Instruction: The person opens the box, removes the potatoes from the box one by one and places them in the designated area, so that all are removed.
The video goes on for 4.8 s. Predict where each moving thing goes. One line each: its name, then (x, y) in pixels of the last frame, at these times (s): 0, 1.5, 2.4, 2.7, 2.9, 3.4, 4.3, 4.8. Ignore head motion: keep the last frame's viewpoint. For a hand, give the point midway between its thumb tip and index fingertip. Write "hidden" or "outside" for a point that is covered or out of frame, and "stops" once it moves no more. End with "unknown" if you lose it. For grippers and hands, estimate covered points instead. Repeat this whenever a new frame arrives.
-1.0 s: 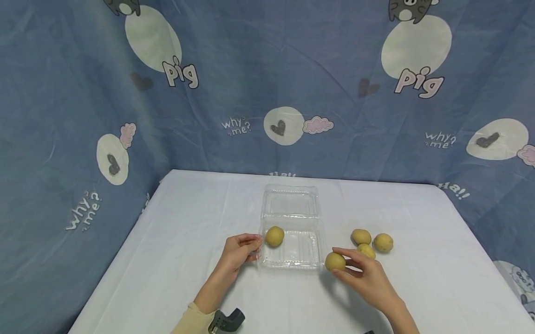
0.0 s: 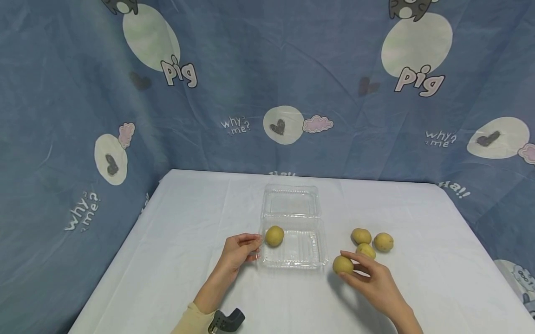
yellow potato: (343, 265) (362, 264) (373, 263) (376, 263) (377, 262) (383, 260) stops
right hand: (331, 263) (352, 263) (362, 260) (365, 260) (368, 259) (374, 256) stops

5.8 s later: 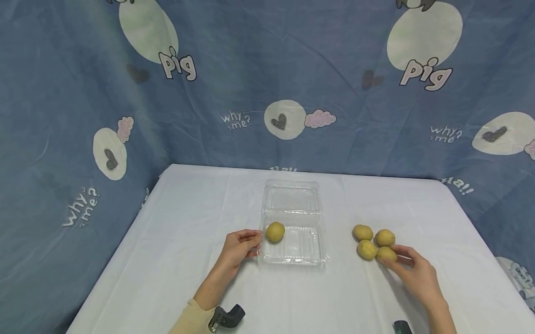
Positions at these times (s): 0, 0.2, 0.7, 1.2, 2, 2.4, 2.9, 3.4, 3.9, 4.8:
right hand: (377, 251) (377, 250) (380, 251) (389, 257) (367, 266) (354, 261) (344, 255) (339, 252) (332, 249) (320, 243)

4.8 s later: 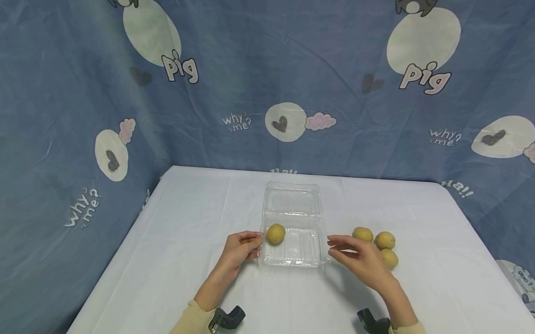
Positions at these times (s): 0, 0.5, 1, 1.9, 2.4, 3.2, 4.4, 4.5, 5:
right hand: (321, 244) (315, 243) (309, 244) (299, 242) (293, 238) (286, 233) (274, 233) (273, 233) (269, 231)

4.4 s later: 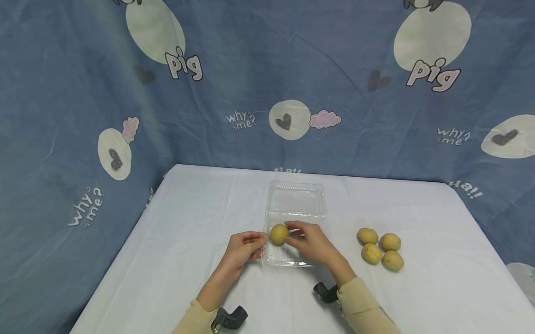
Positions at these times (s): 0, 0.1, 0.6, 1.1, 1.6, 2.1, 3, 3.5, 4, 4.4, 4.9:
yellow potato: (279, 234) (279, 234) (279, 233) (278, 233) (277, 235) (278, 234) (287, 234) (293, 235) (300, 237) (302, 239) (306, 240)
right hand: (277, 230) (276, 230) (272, 229) (268, 229) (266, 232) (268, 231) (277, 231) (283, 232) (290, 234) (292, 236) (296, 238)

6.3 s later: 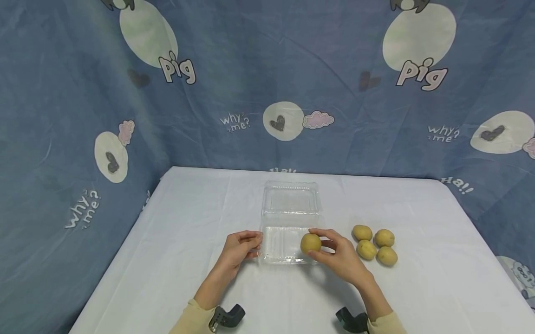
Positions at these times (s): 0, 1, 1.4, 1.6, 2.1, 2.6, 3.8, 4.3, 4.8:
yellow potato: (311, 244) (318, 246) (323, 247) (323, 247) (328, 249) (331, 251) (340, 257) (343, 261) (350, 266)
right hand: (300, 242) (308, 244) (313, 244) (313, 245) (317, 247) (321, 249) (330, 254) (333, 258) (339, 262)

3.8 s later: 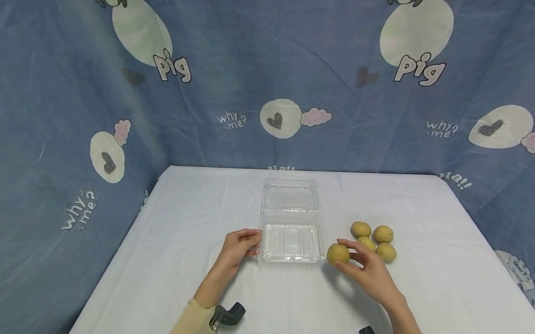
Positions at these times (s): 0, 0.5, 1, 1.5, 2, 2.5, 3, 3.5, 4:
yellow potato: (338, 254) (342, 258) (348, 263) (353, 265) (359, 262) (363, 262) (363, 264) (369, 264) (372, 265)
right hand: (328, 251) (331, 255) (337, 259) (343, 260) (348, 258) (352, 259) (352, 259) (358, 260) (362, 260)

